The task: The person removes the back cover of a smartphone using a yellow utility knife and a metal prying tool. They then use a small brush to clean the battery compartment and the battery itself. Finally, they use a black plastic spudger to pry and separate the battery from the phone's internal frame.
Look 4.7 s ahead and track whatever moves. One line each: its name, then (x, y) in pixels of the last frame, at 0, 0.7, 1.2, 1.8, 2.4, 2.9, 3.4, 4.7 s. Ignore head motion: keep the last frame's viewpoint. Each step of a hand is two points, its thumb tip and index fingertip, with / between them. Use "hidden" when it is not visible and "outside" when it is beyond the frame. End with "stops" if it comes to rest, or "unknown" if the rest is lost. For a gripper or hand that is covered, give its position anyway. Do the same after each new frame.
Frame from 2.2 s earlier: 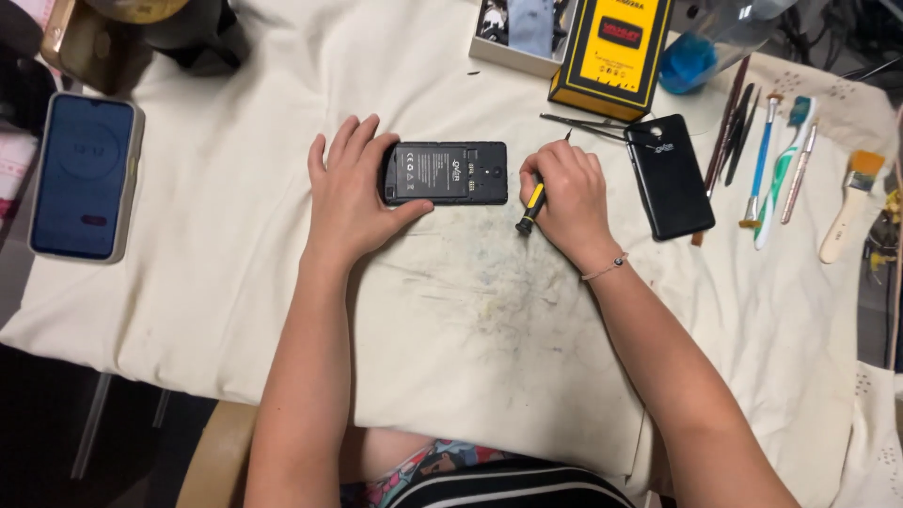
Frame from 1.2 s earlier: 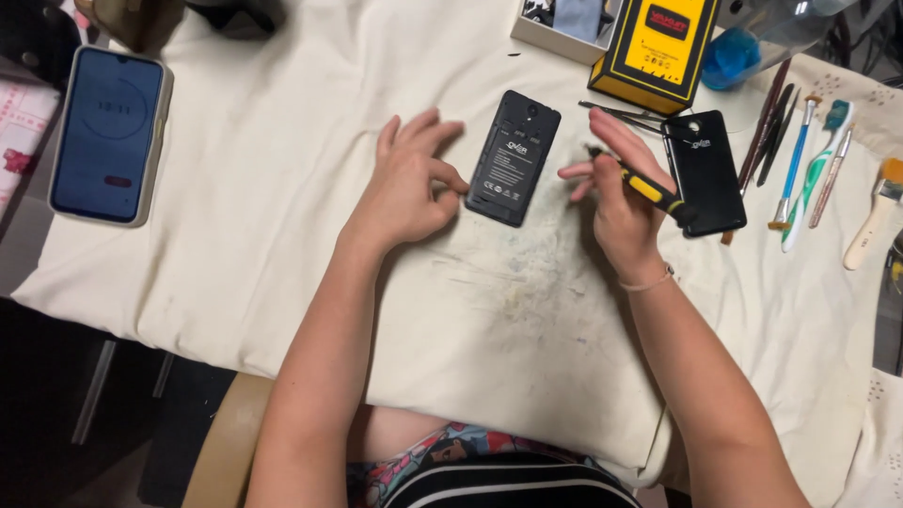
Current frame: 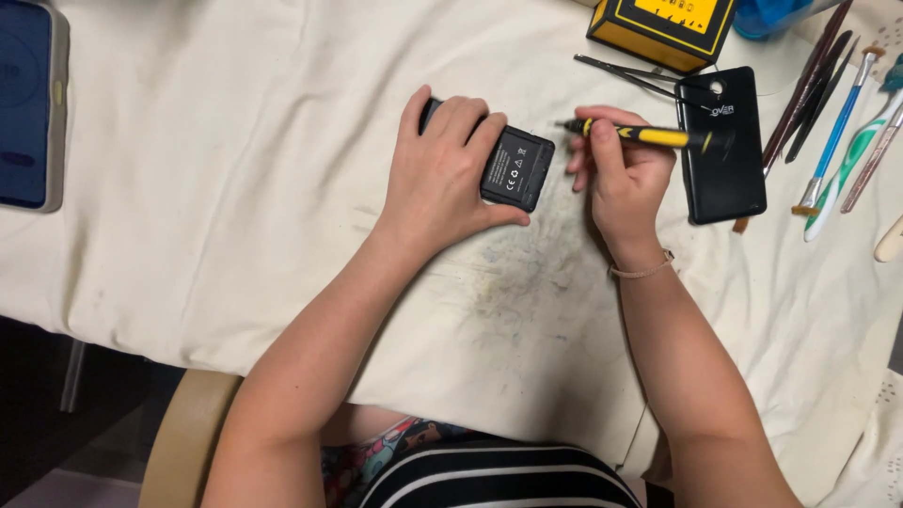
black smartphone with open back: (488, 154) (483, 158) (480, 159) (426, 136) stops
yellow and black screwdriver: (642, 135) (633, 129) (593, 106) (593, 128) (586, 132) (592, 136) (588, 119) (588, 112)
left hand: (529, 227)/(498, 124) (533, 215)/(484, 125) (519, 215)/(499, 127) (606, 141)/(620, 135) (618, 152)/(622, 127) (612, 159)/(625, 135) (594, 133)/(636, 103) (583, 125)/(616, 108)
right hand: (600, 120)/(580, 114) (582, 130)/(567, 143) (555, 144)/(560, 123) (563, 151)/(550, 126) (556, 149)/(555, 136) (566, 149)/(564, 141) (570, 149)/(579, 118) (566, 144)/(574, 136)

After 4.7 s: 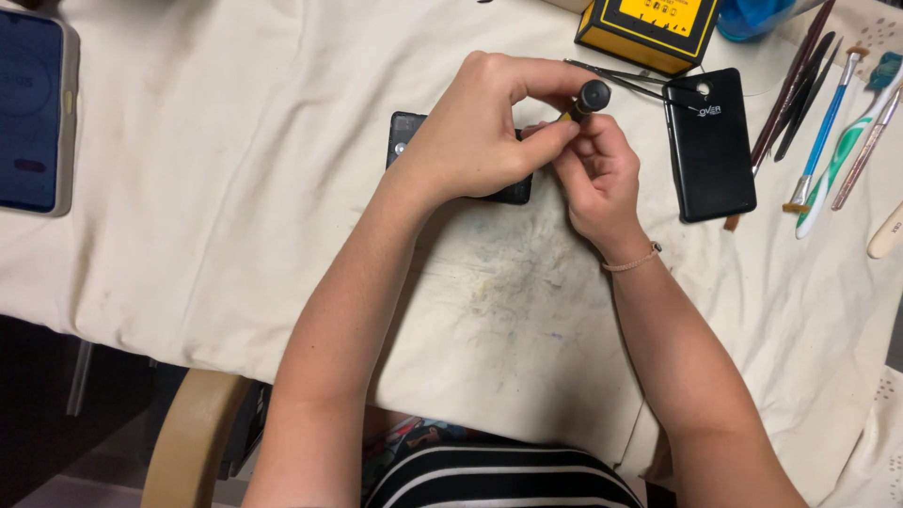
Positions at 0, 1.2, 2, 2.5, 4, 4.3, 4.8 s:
black smartphone with open back: (412, 135) (412, 135) (412, 135) (462, 142) (517, 181) (520, 179) (532, 168)
yellow and black screwdriver: (573, 111) (596, 102) (579, 94) (678, 186) (674, 198) stops
small brush with clear pink handle: (866, 151) (866, 151) (866, 151) (866, 151) (866, 151) (866, 151) (887, 150)
flat black phone battery: hidden (490, 170) (490, 170) (476, 161) (532, 209) (541, 206) (553, 192)
left hand: (566, 124)/(597, 107) (582, 78)/(569, 46) (485, 159)/(442, 88) (426, 171)/(395, 79) (474, 267)/(500, 132) (481, 261)/(491, 126) (512, 255)/(501, 122)
right hand: (554, 143)/(563, 136) (569, 135)/(562, 122) (579, 141)/(592, 130) (642, 245)/(672, 225) (805, 186)/(841, 177) (856, 202)/(862, 200) (854, 200)/(861, 204)

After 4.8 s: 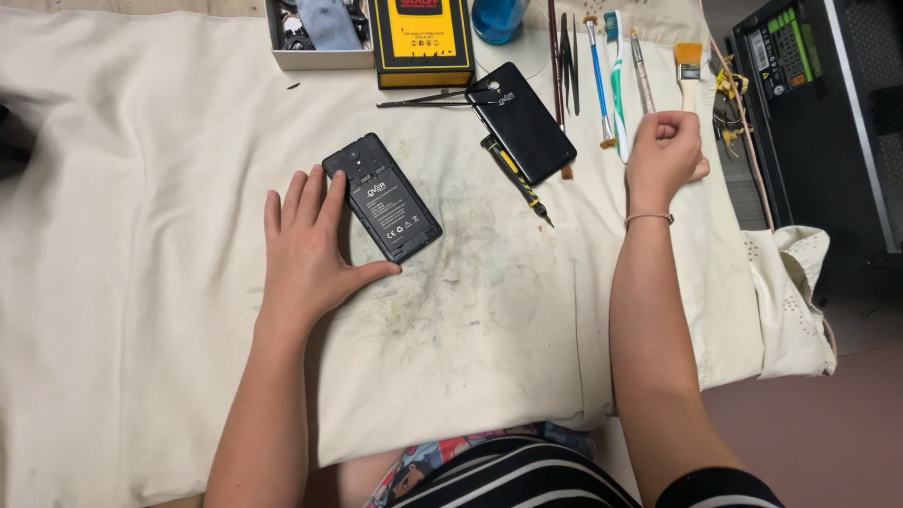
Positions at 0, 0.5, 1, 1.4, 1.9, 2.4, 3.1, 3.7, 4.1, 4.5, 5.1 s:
black smartphone with open back: (382, 199) (361, 199) (349, 203) (347, 205) (349, 204) (347, 206) (332, 221) stops
small brush with clear pink handle: (643, 80) (650, 97) (457, 228) (438, 245) (449, 257) (429, 249) (380, 276) (388, 265) (390, 267) (388, 278) (396, 239)
flat black phone battery: (389, 210) (378, 206) (374, 207) (371, 209) (375, 208) (373, 210) (359, 214) (360, 214) (360, 214) (356, 216) (363, 224)
left hand: (400, 275)/(341, 174) (408, 263)/(337, 172) (421, 264)/(352, 176) (420, 263)/(352, 177) (422, 263)/(353, 179) (416, 264)/(353, 179) (404, 254)/(330, 150) (414, 269)/(334, 152) (410, 266)/(338, 150) (397, 255)/(331, 148) (414, 271)/(332, 150)
right hand: (649, 123)/(655, 124) (663, 118)/(673, 117) (485, 215)/(501, 205) (458, 233)/(470, 231) (417, 245)/(407, 242) (414, 234)/(408, 233) (365, 252)/(383, 256) (383, 233)/(387, 244) (381, 238)/(388, 245) (369, 246)/(390, 259) (377, 193)/(398, 220)

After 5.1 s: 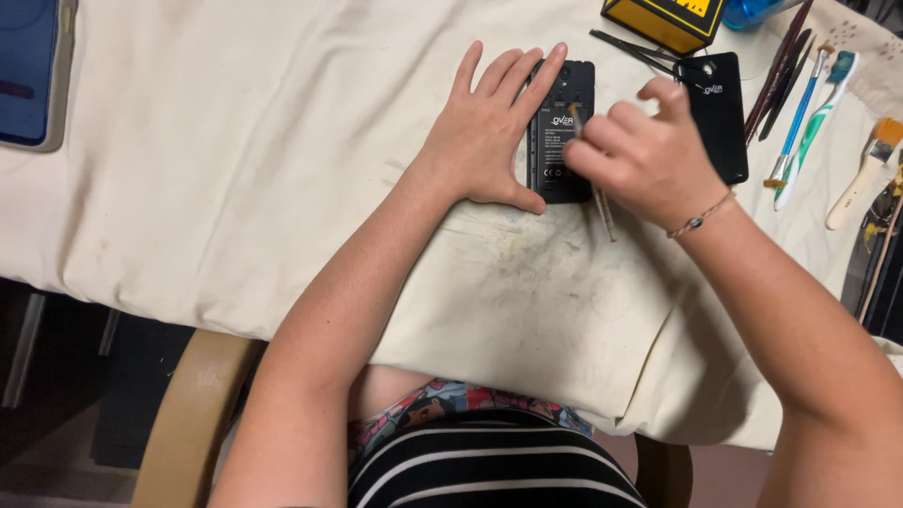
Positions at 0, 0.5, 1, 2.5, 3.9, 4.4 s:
small brush with clear pink handle: (593, 176) (583, 192) (562, 208) (578, 209) stops
left hand: (544, 216)/(558, 50) (543, 214)/(562, 52) (542, 191)/(558, 47) (540, 208)/(564, 55) stops
right hand: (595, 119)/(593, 158) (556, 177)/(568, 168) (535, 168)/(559, 192) (553, 169)/(572, 195) (542, 187)/(552, 196) (550, 183)/(562, 196)

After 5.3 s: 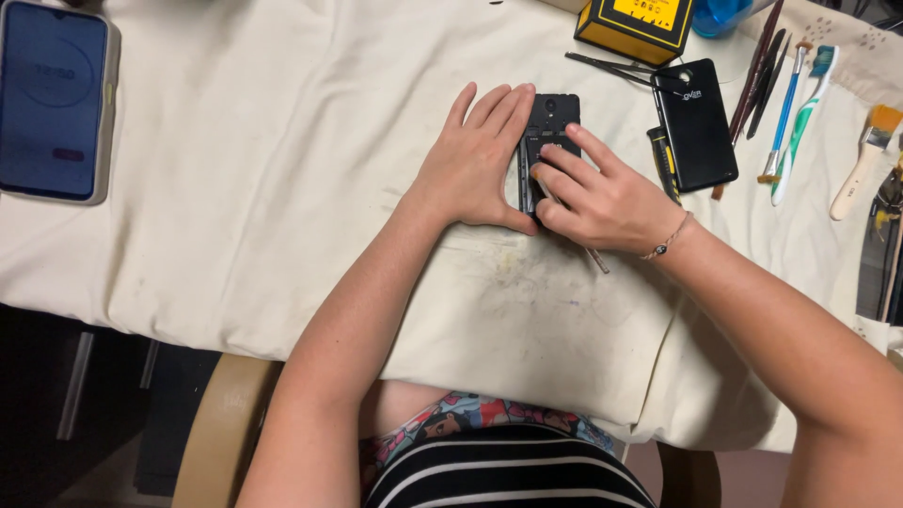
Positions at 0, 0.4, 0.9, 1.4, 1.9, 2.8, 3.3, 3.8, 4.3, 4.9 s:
black smartphone with open back: (547, 148) (541, 140) (536, 129) (528, 137) (478, 139) stops
small brush with clear pink handle: (573, 229) (652, 170) (611, 184) (602, 157) (580, 180) (525, 172) (538, 172) (533, 194) (537, 176) (525, 192)
flat black phone battery: (555, 152) (619, 95) (625, 128) stops
left hand: (537, 235)/(530, 91) (524, 227)/(527, 59) (512, 218)/(509, 50) (491, 123)/(436, 38) (385, 70)/(473, 64) (393, 67)/(474, 65) stops
right hand: (540, 205)/(556, 207) (653, 127)/(655, 148) (592, 166)/(596, 151) (558, 132)/(599, 129) (573, 152)/(571, 135) (510, 166)/(505, 153) (523, 163)/(517, 141) (519, 192)/(501, 178) (521, 171)/(510, 155) (505, 185)/(488, 179)

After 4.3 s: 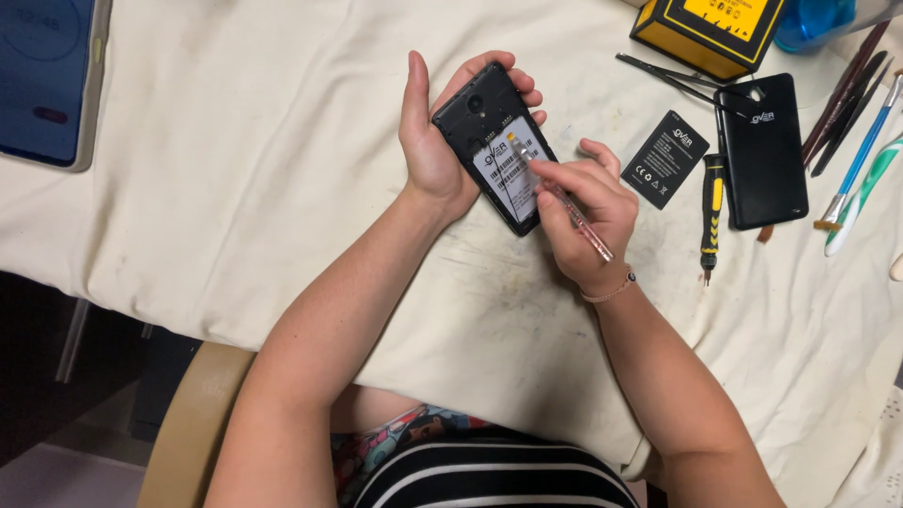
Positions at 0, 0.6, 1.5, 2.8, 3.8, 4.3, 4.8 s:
black smartphone with open back: (498, 148) (497, 147) (491, 144) (467, 131) (473, 134) stops
small brush with clear pink handle: (562, 198) (544, 216) (559, 218) (571, 207) (598, 191) (591, 205) (584, 201)
left hand: (415, 53)/(509, 65) (413, 54)/(513, 65) (398, 68)/(499, 65) (359, 58)/(471, 46) (375, 61)/(479, 50) (372, 56)/(479, 51) (380, 56)/(486, 55)
right hand: (543, 189)/(534, 170) (523, 205)/(505, 195) (534, 206)/(514, 199) (547, 191)/(533, 203) (576, 170)/(564, 181) (569, 185)/(551, 193) (562, 185)/(555, 179)

